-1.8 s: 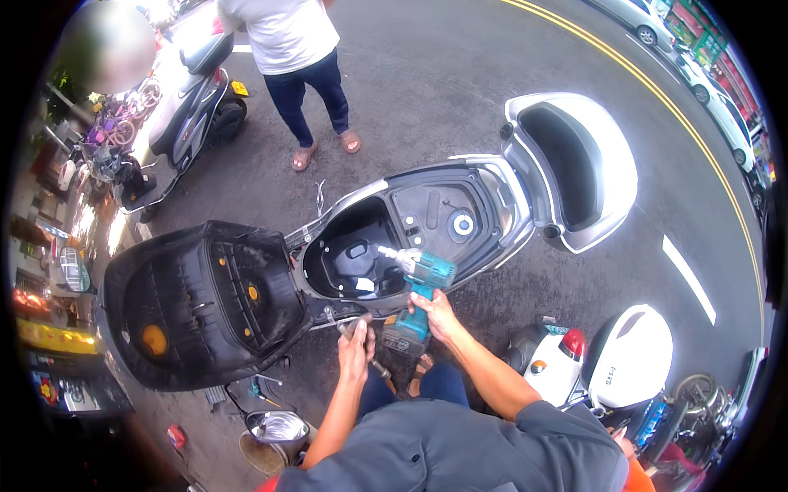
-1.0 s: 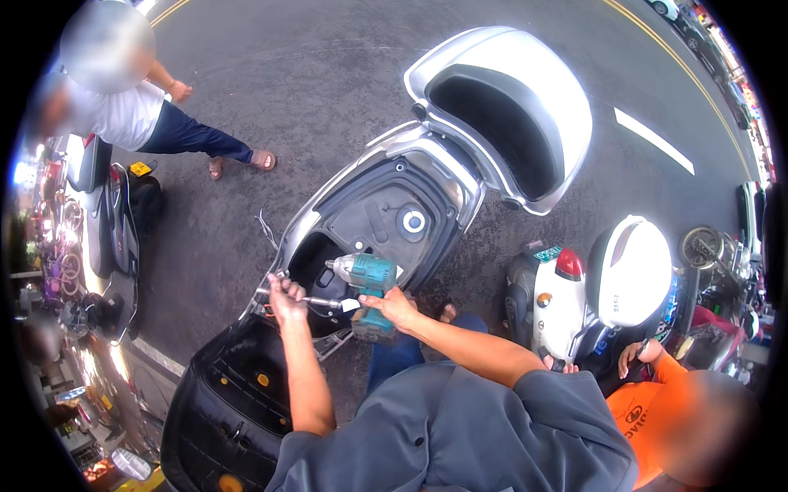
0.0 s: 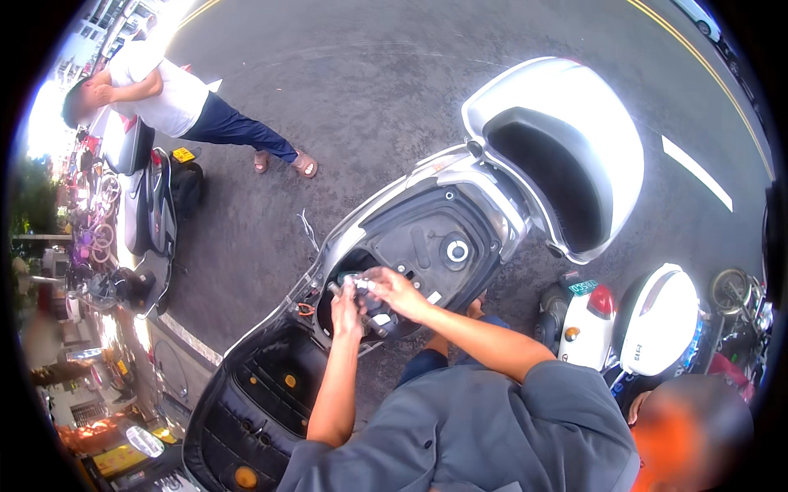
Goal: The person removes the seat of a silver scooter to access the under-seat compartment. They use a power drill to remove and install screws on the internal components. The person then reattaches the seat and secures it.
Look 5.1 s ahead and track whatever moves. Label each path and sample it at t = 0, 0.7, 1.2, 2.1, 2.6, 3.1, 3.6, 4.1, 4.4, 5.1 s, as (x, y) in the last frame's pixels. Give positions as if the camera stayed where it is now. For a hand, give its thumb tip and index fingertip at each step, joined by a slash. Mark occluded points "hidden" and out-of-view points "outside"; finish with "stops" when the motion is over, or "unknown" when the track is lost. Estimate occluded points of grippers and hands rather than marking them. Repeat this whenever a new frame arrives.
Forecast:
long metal extension bit: (357, 311) (411, 280) (444, 263) (412, 250) (352, 301) (343, 346) (342, 337) (342, 345) (342, 348) (344, 352)
short chrome socket: (362, 284) (430, 244) (445, 229) hidden hidden hidden hidden hidden hidden hidden
left hand: (349, 277)/(361, 283) (406, 242)/(419, 237) (431, 223)/(443, 220) (452, 215)/(444, 202) (342, 277)/(343, 266) (346, 325)/(350, 322) (338, 323)/(342, 320) (341, 328)/(345, 328) (343, 332)/(347, 331) (348, 341)/(352, 341)
right hand: (370, 285)/(367, 276) (436, 248)/(437, 237) (447, 236)/(450, 228) (457, 206)/(464, 198) (455, 195)/(474, 200) (455, 192)/(475, 195) stops

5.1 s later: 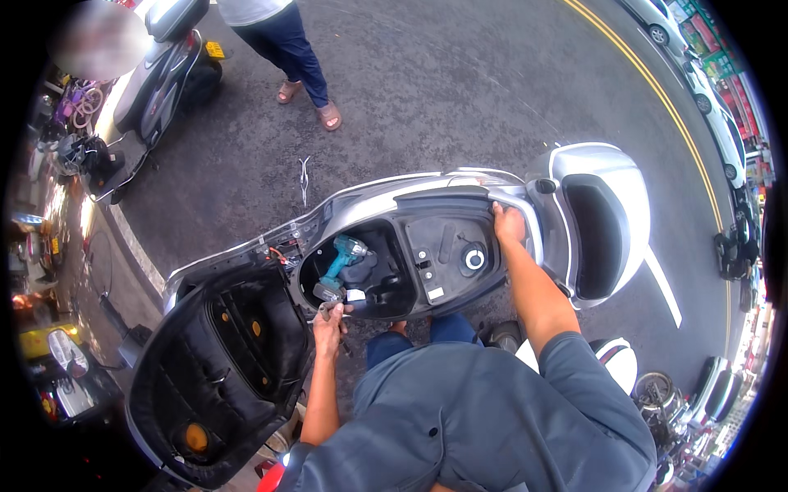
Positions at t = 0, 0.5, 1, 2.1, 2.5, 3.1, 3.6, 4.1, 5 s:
long metal extension bit: (330, 315) (325, 315) (394, 284) (485, 265) (488, 263) (463, 254) (491, 260) (486, 255) (470, 242)
short chrome socket: hidden hidden (452, 250) (489, 269) (499, 274) (498, 290) (483, 297) (485, 303) hidden
left hand: (340, 305)/(342, 306) (335, 303)/(334, 299) (404, 253)/(406, 250) (492, 268)/(494, 264) (494, 272)/(494, 272) (493, 280)/(491, 268) (497, 266)/(493, 262) (493, 263)/(489, 255) (492, 253)/(504, 249)
right hand: (493, 207)/(505, 215) (488, 208)/(501, 212) (461, 257)/(460, 254) (493, 281)/(503, 275) (497, 282)/(505, 277) (495, 296)/(502, 295) (480, 301)/(486, 301) (482, 308)/(489, 306) (497, 278)/(506, 275)

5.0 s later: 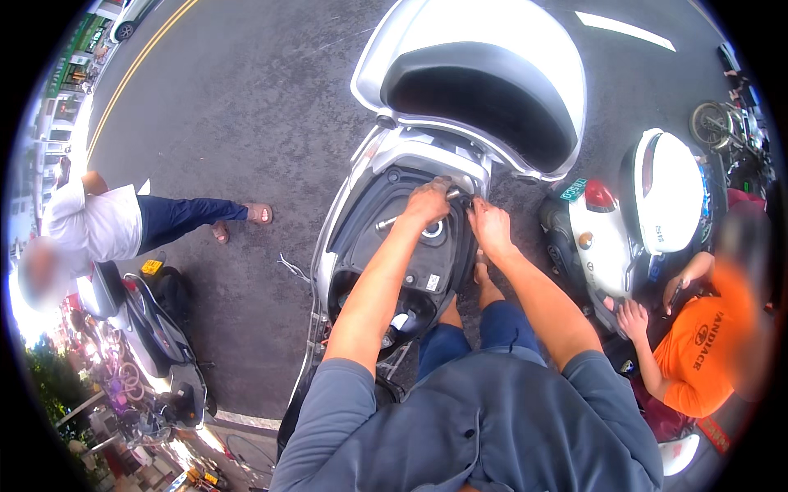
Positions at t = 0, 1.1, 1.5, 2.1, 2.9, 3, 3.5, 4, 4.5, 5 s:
long metal extension bit: (416, 210) (423, 210) (424, 209) (424, 209) (422, 209) (421, 210) (371, 283) hidden hidden hidden
left hand: (443, 198)/(451, 181) (445, 201)/(454, 182) (444, 200)/(454, 182) (445, 199)/(456, 181) (444, 201)/(453, 182) (445, 200)/(452, 181) (384, 277)/(387, 270) (427, 255)/(422, 242) (462, 185)/(462, 181) (452, 146)/(456, 145)

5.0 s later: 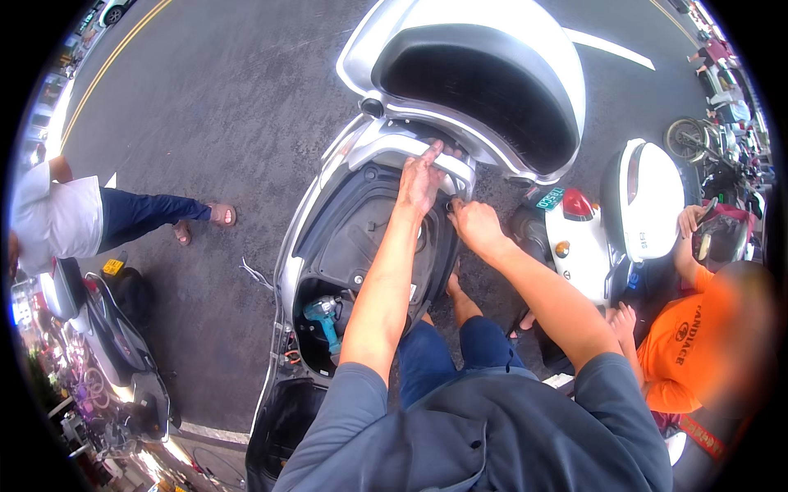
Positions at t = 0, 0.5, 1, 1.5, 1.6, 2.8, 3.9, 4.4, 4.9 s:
teal cordless impact drill: (324, 320) (324, 320) (324, 320) (324, 320) (324, 320) (324, 320) (333, 321) (366, 346) (506, 232)
left hand: (438, 144)/(441, 143) (438, 144)/(445, 145) (439, 145)/(444, 145) (438, 148)/(444, 145) (439, 149)/(444, 145) (437, 155)/(442, 150) (343, 330)/(331, 328) (393, 355)/(380, 358) (471, 247)/(466, 236)
right hand: (452, 216)/(458, 207) (446, 213)/(455, 206) (452, 214)/(457, 206) (449, 211)/(459, 206) (452, 209)/(458, 205) (455, 214)/(460, 206) (450, 305)/(450, 294) (392, 340)/(390, 314) (498, 247)/(496, 227)

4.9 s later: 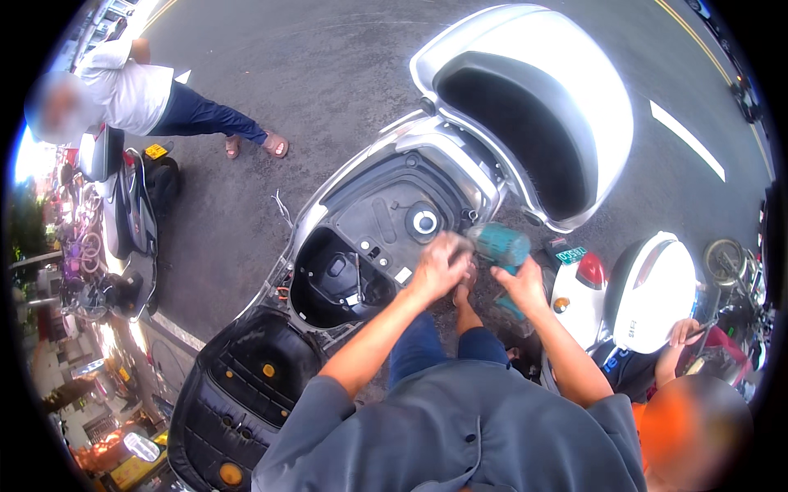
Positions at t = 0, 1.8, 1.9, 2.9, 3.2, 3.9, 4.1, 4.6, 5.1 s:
teal cordless impact drill: (505, 258) (497, 248) (498, 248) (490, 245) (489, 247) (487, 244) stops
left hand: (470, 259)/(470, 248) (455, 220)/(477, 207) (455, 220)/(477, 207) (450, 218)/(477, 207) (451, 218)/(477, 209) (452, 224)/(477, 207) stops
right hand: (494, 270)/(501, 252) (490, 258)/(497, 252) (490, 258)/(496, 254) (483, 261)/(494, 254) (482, 263)/(493, 256) (482, 259)/(499, 244) (478, 253)/(496, 242) stops

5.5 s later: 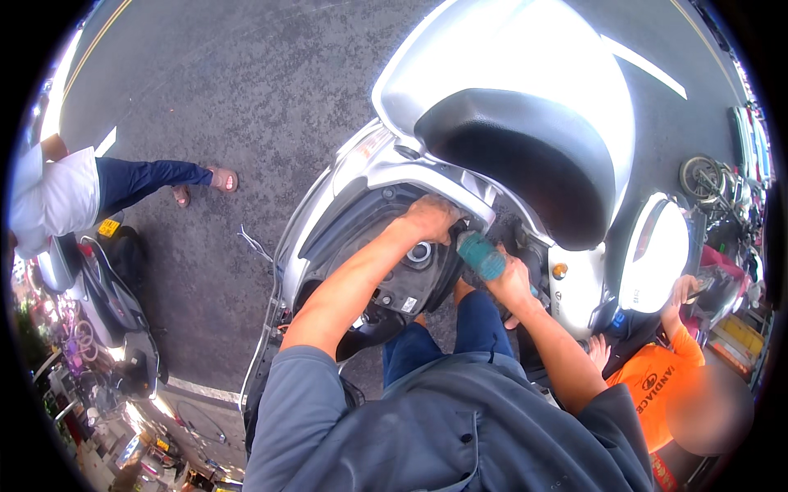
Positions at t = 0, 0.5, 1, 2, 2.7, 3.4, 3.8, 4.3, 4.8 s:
teal cordless impact drill: (485, 261) (482, 268) (467, 245) (445, 195) (446, 219) (441, 328) (455, 320) (445, 325) (473, 324)
long metal extension bit: hidden hidden (353, 301) (353, 301) (353, 301) (355, 293) (355, 291) (366, 319) (395, 331)
left hand: (445, 241)/(462, 215) (444, 238)/(458, 219) (425, 231)/(427, 203) (355, 202)/(345, 189) (383, 201)/(377, 179) (365, 303)/(360, 306) (365, 297)/(360, 299) (364, 312)/(371, 312) (386, 309)/(394, 310)
right hand: (479, 267)/(494, 248) (479, 274)/(486, 257) (457, 256)/(457, 242) (436, 213)/(451, 208) (427, 220)/(429, 219) (449, 339)/(434, 327) (463, 325)/(448, 305) (451, 341)/(434, 325) (479, 329)/(463, 323)

